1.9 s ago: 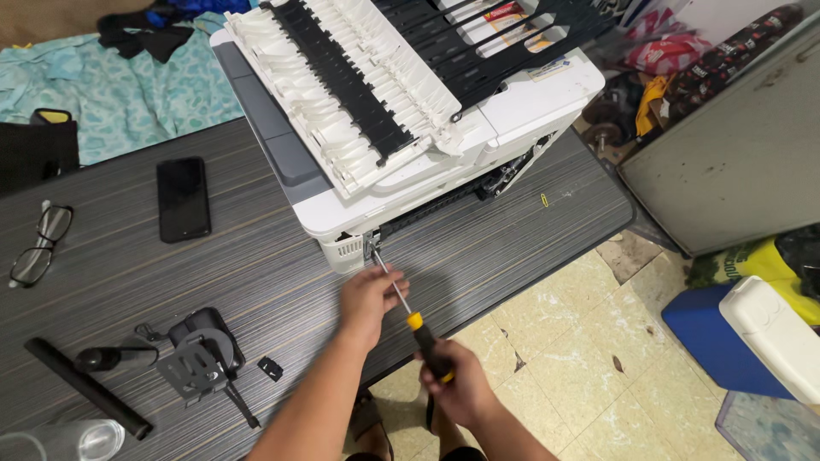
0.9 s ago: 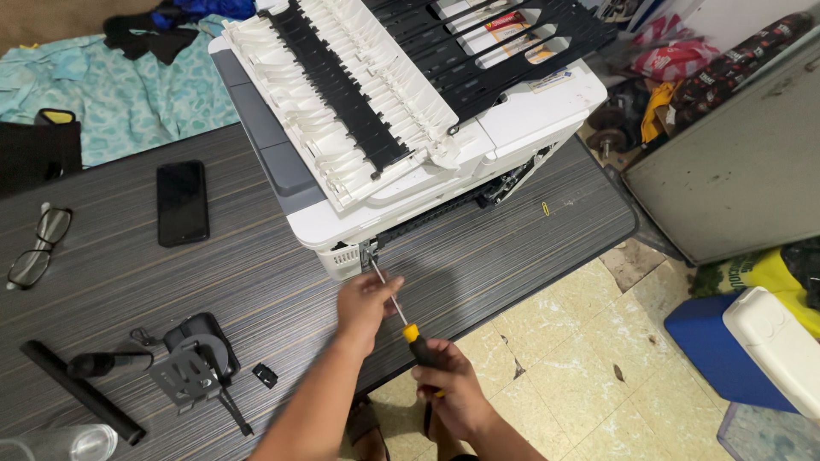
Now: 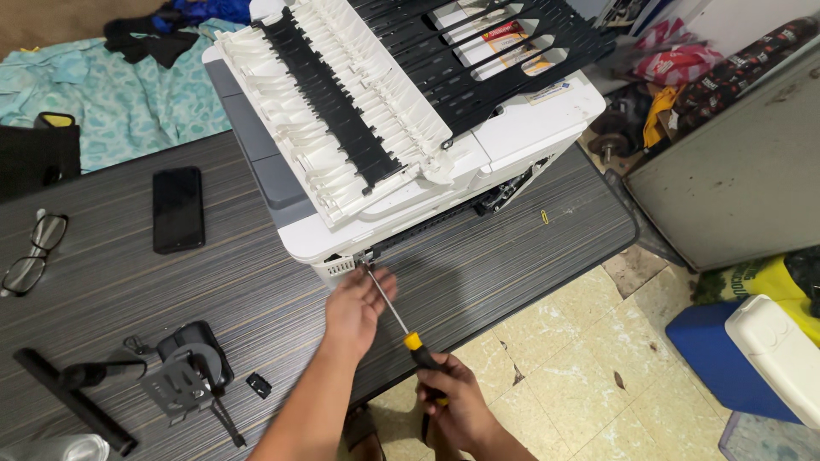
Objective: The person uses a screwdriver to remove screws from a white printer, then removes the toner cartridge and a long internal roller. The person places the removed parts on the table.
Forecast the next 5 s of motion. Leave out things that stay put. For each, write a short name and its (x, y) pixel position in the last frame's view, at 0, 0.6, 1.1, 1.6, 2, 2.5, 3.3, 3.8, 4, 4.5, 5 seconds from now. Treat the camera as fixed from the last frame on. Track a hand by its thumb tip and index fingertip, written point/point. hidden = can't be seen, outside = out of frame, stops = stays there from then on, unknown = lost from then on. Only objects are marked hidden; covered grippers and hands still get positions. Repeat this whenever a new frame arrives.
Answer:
yellow and black screwdriver: (411, 341) (421, 349) (335, 382) (334, 378) (459, 333) (545, 270) (541, 270) (540, 270) (543, 266) (539, 267) (533, 272)
left hand: (363, 280)/(367, 267) (341, 295)/(345, 297) (243, 394)/(237, 393) (257, 381)/(256, 376) (413, 268)/(421, 274) (515, 206)/(511, 203) (515, 202)/(508, 200) (515, 202)/(508, 200) (523, 205)/(507, 200) (526, 220)/(522, 217) (528, 217)/(523, 216)
right hand: (425, 376)/(428, 363) (436, 378)/(437, 363) (355, 407)/(357, 390) (352, 403)/(352, 386) (475, 360)/(474, 352) (563, 292)/(554, 292) (556, 290)/(549, 283) (552, 289)/(547, 283) (567, 279)/(547, 287) (546, 298)/(542, 288) (558, 293)/(539, 293)

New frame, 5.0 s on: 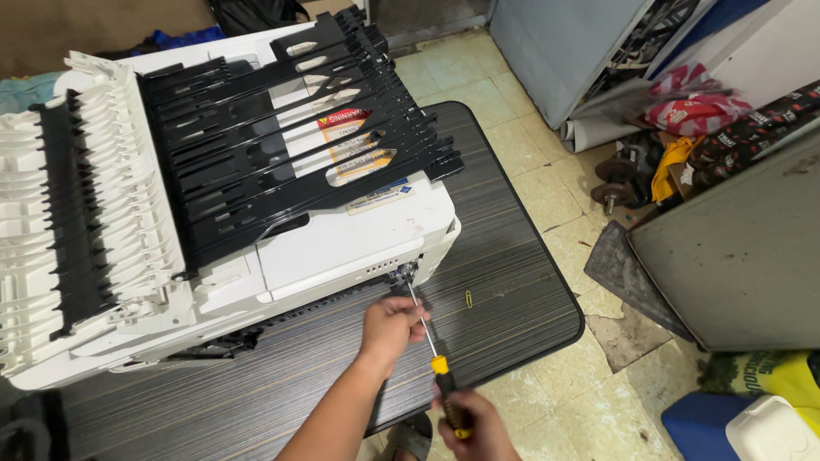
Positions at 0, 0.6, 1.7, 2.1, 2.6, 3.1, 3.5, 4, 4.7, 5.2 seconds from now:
yellow and black screwdriver: (439, 365) (439, 365) (443, 366) (442, 365) (447, 364) (450, 368) (440, 392) outside outside outside
left hand: (422, 307)/(423, 303) (430, 311)/(422, 304) (419, 305)/(417, 293) (418, 299)/(414, 288) (410, 293)/(408, 285) (403, 279)/(410, 282) (366, 322)/(370, 326) outside outside outside/(177, 455)
right hand: (458, 399)/(445, 391) (446, 404)/(451, 384) (470, 391)/(439, 395) (466, 393)/(439, 396) (465, 390)/(446, 388) (463, 400)/(463, 390) (463, 419)/(460, 407) outside outside (231, 421)/(243, 406)

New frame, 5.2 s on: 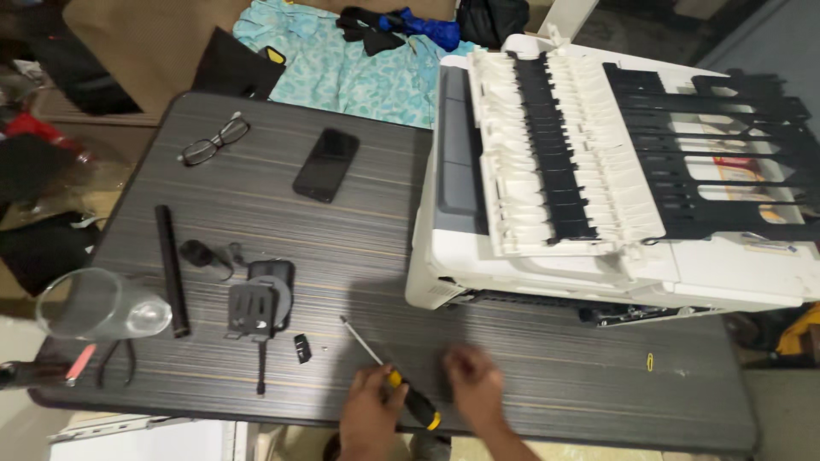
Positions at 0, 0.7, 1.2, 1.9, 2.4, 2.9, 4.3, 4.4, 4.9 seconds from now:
yellow and black screwdriver: (393, 378) (393, 375) (394, 382) (464, 330) stops
white printer side panel: (736, 300) (736, 300) (736, 300) (736, 300) (744, 268) (752, 238) (767, 248) stops
left hand: (403, 388)/(389, 365) (404, 389)/(388, 368) (400, 393)/(390, 369) (651, 401)/(676, 382) (791, 326)/(778, 318) (795, 324)/(778, 324) (801, 316)/(788, 315) stops
right hand: (447, 358)/(453, 350) (453, 294)/(456, 280) (485, 316)/(497, 301) (659, 340)/(675, 332) (671, 331)/(676, 316) (666, 320)/(660, 315) (683, 300)/(654, 292) stops

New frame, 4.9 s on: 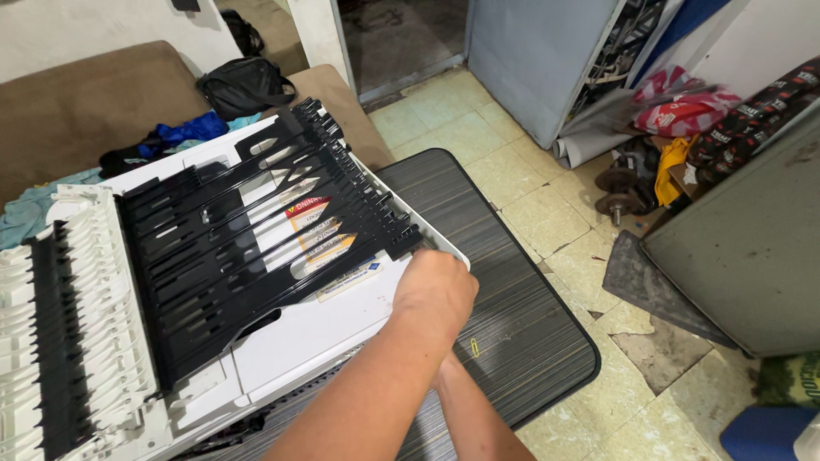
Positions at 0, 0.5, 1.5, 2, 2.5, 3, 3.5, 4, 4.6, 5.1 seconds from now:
white printer side panel: (429, 230) (429, 227) (430, 242) (427, 286) (421, 296) (418, 297) (424, 297) (405, 311) stops
left hand: (451, 299)/(448, 300) (451, 297)/(448, 297) (454, 294)/(452, 296) (323, 457)/(311, 450) outside/(86, 457) outside/(94, 452) outside/(98, 452) outside (259, 420)/(268, 410) (263, 410)/(266, 414)
right hand: (415, 302)/(399, 303) (412, 306)/(398, 307) (412, 372)/(417, 359) (397, 344)/(412, 321) (386, 327)/(404, 286) (383, 323)/(395, 288) (393, 326)/(408, 285) (372, 358)/(396, 337) (321, 363)/(318, 357) (311, 359)/(311, 354)

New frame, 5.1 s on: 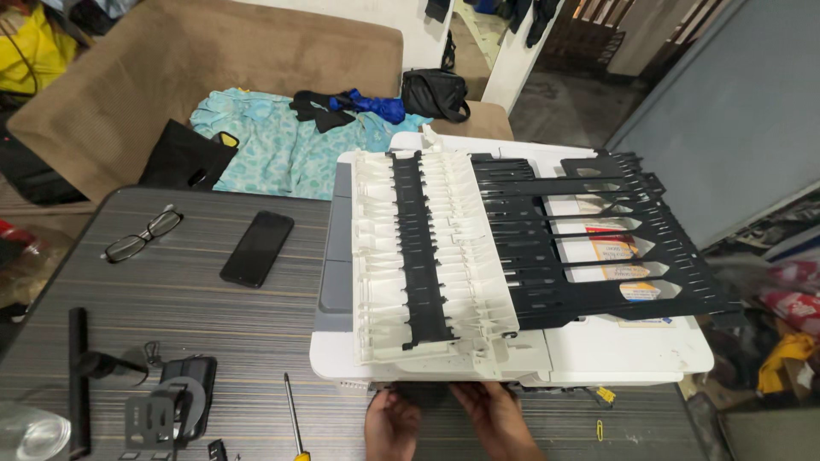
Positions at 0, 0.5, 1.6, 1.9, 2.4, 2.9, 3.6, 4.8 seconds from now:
long black roller assembly: (448, 389) (448, 390) (468, 390) (473, 394) (462, 404) (465, 405) (451, 432) outside
left hand: (387, 387)/(388, 391) (387, 389)/(392, 390) (362, 413)/(380, 409) (379, 405)/(387, 399) (387, 429)/(399, 417) (391, 432)/(397, 423) outside/(371, 445) outside
right hand: (483, 369)/(474, 362) (487, 369)/(472, 365) (485, 391)/(481, 383) (482, 393)/(480, 391) (538, 413)/(548, 421) (578, 392)/(575, 387) outside outside

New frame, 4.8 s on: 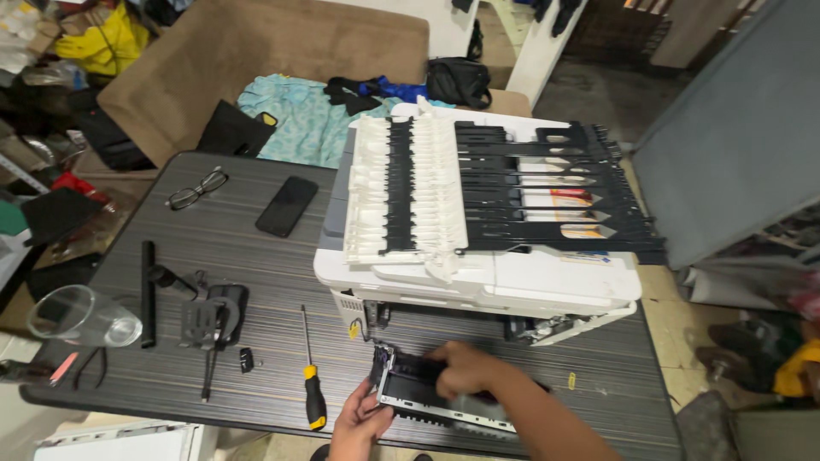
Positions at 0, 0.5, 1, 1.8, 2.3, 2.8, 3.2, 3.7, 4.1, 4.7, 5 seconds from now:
long black roller assembly: (455, 394) (445, 388) (438, 378) (421, 352) (421, 352) (421, 352) (421, 352) (436, 375) stops
black pliers: (91, 365) (91, 365) (91, 365) (91, 365) (96, 370) (132, 391) (255, 358) (511, 394) (545, 389) (545, 387) (535, 383)
left hand: (387, 414)/(371, 383) (383, 398)/(376, 387) (361, 396)/(355, 387) (168, 395)/(164, 395) (113, 382)/(98, 382) (149, 408)/(145, 413) (255, 404)/(254, 393) (463, 408)/(459, 385) (533, 389)/(510, 349) (533, 384)/(514, 350) (524, 384)/(514, 348)
right hand: (449, 396)/(428, 366) (434, 390)/(421, 357) (414, 376)/(408, 341) (253, 396)/(252, 381) (136, 414)/(139, 404) (93, 413)/(108, 406) (220, 383)/(230, 375) (497, 421)/(502, 394) (551, 421)/(552, 401) (547, 409)/(551, 393) (530, 390)/(525, 388)

